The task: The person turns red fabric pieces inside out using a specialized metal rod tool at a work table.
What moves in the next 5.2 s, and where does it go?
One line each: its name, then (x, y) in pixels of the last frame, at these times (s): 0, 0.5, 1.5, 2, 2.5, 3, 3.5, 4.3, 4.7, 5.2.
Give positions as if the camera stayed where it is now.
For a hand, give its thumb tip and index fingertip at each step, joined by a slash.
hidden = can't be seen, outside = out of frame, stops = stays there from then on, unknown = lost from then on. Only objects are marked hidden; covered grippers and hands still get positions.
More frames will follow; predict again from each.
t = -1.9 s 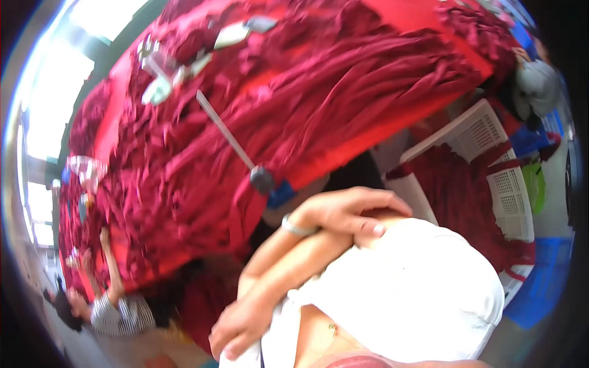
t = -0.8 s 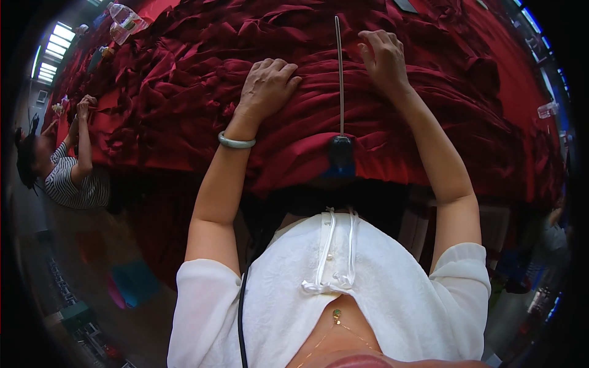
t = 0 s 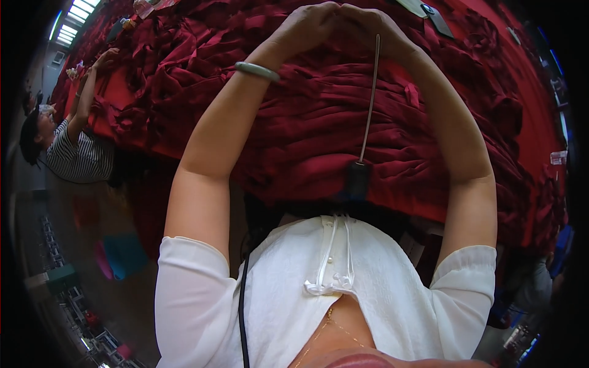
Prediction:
dark red fabric strip: (339, 18) (408, 39) (370, 61) (369, 65) (365, 68) (368, 40) (372, 42) (368, 42) (363, 59) (362, 60)
left hand: (336, 21)/(334, 10) (354, 33)/(352, 38) (369, 58)/(365, 54) (372, 67)/(377, 63) (371, 68)/(370, 65) (366, 39)/(362, 37) (360, 45)/(363, 49) (360, 51)/(364, 60) (360, 36)/(371, 46) (350, 49)/(359, 58)
right hand: (341, 25)/(344, 20) (474, 27)/(478, 23) (379, 64)/(374, 59) (379, 63)/(391, 52) (372, 68)/(380, 71) (375, 36)/(380, 36) (376, 49)/(378, 51) (363, 12)/(364, 27) (364, 85)/(362, 97) (358, 58)/(369, 57)

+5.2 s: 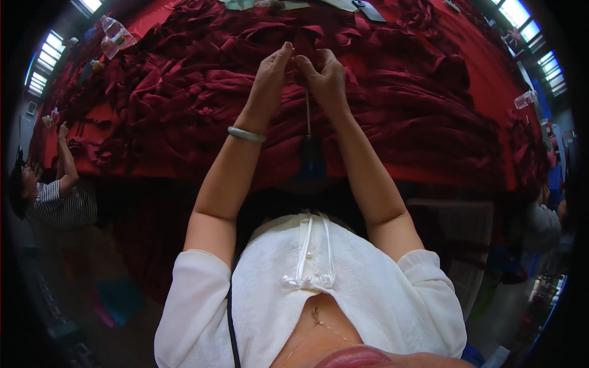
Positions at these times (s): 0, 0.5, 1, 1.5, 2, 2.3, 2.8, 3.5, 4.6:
left hand: (291, 48)/(300, 54) (312, 35)/(315, 39) (305, 45)/(307, 51) (296, 26)/(308, 32) (296, 36)/(303, 34) (297, 51)/(300, 45) (297, 39)/(300, 33) (300, 58)/(296, 36) (296, 42)/(299, 37)
right hand: (299, 55)/(310, 53) (344, 3)/(335, 14) (334, 15)/(335, 26) (303, 61)/(306, 62) (305, 72)/(313, 76) (308, 86)/(305, 85) (309, 92)/(306, 90) (302, 47)/(308, 51) (305, 87)/(307, 92)

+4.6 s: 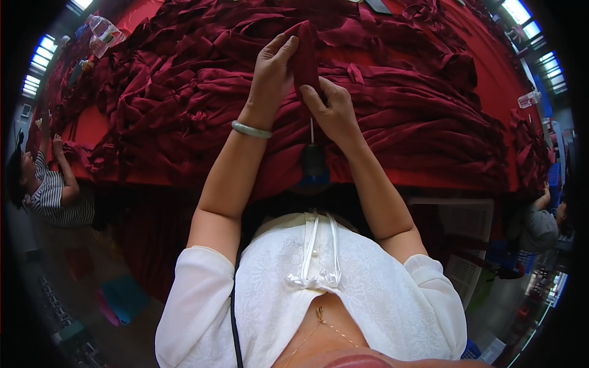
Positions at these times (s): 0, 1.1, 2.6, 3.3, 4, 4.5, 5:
left hand: (293, 37)/(296, 32) (292, 35)/(294, 24) (288, 32)/(296, 33) (298, 21)/(299, 29) (291, 31)/(296, 32) (299, 32)/(305, 36) (297, 16)/(303, 19)
right hand: (304, 88)/(305, 92) (301, 67)/(309, 75) (301, 40)/(310, 58) (304, 37)/(304, 53) (298, 19)/(304, 35) (305, 35)/(317, 53) (304, 23)/(309, 35)

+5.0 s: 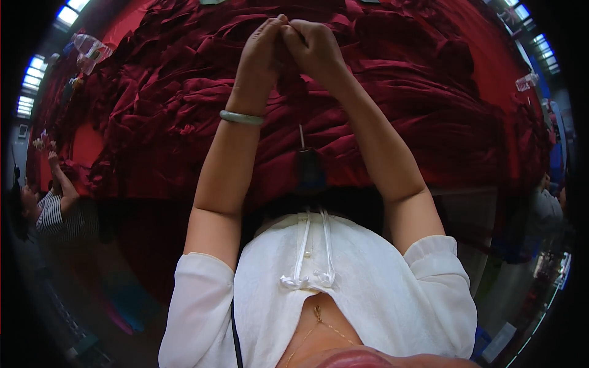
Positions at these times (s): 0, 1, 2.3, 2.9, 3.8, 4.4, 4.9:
dark red fabric strip: (289, 66) (333, 36) hidden hidden hidden hidden hidden
dark red fabric strip: hidden hidden (309, 9) (276, 26) (292, 39) (292, 45) (292, 49)
left hand: (277, 16)/(284, 19) (298, 40)/(299, 37) (295, 37)/(294, 34) (266, 9)/(274, 5) (247, 21)/(237, 10) (286, 46)/(293, 46) (288, 47)/(288, 49)
right hand: (284, 23)/(291, 34) (383, 32)/(392, 19) outside (313, 6)/(310, 6) (298, 32)/(297, 35) (295, 45)/(294, 47) (294, 45)/(302, 43)

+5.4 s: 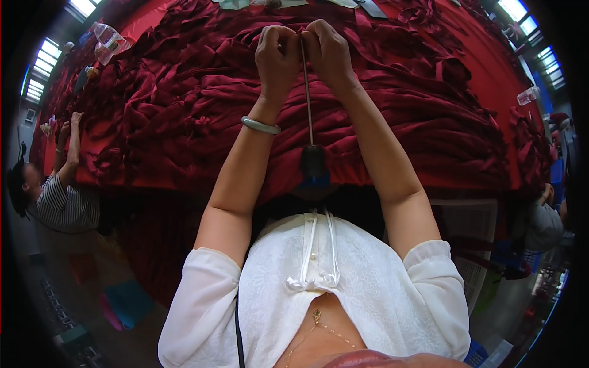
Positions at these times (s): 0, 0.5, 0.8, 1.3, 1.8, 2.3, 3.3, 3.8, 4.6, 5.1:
dark red fabric strip: (301, 39) (303, 38) (296, 39) (305, 43) (289, 59) (307, 78) (302, 72) (299, 82) (300, 72) (301, 80)
left hand: (296, 36)/(291, 36) (299, 35)/(301, 43) (295, 45)/(296, 51) (298, 36)/(304, 38) (278, 38)/(292, 41) (306, 105)/(314, 103) (290, 45)/(298, 50) (284, 83)/(293, 85) (298, 32)/(304, 40) (292, 77)/(298, 83)
right hand: (303, 35)/(312, 36) (306, 25)/(309, 42) (302, 38)/(303, 50) (313, 35)/(310, 51) (295, 73)/(300, 49) (294, 20)/(305, 12) (309, 86)/(312, 80) (293, 39)/(303, 37) (300, 51)/(310, 52) (291, 21)/(297, 18)

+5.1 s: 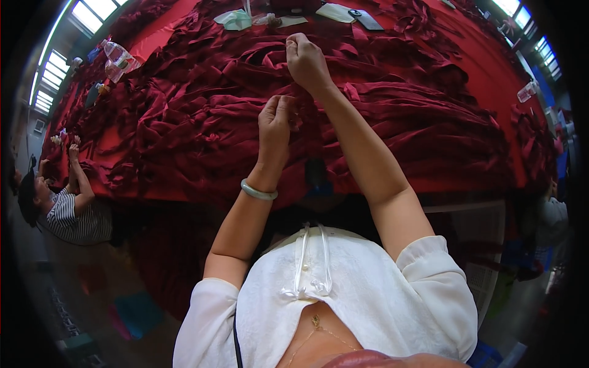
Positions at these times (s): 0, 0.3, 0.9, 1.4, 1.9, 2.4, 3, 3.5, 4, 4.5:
left hand: (289, 94)/(295, 99) (295, 56)/(302, 63) (290, 50)/(294, 57) (290, 51)/(293, 56) (287, 67)/(290, 71) (285, 51)/(304, 61) (288, 52)/(292, 51) (288, 55)/(290, 57) (294, 68)/(297, 71) (282, 59)/(296, 56)
right hand: (285, 40)/(291, 36) (302, 90)/(306, 85) (291, 64)/(288, 77) (293, 79)/(294, 83) (297, 97)/(302, 105) (305, 78)/(294, 86) (295, 78)/(298, 84) (292, 47)/(302, 59) (299, 65)/(309, 77) (290, 47)/(299, 54)

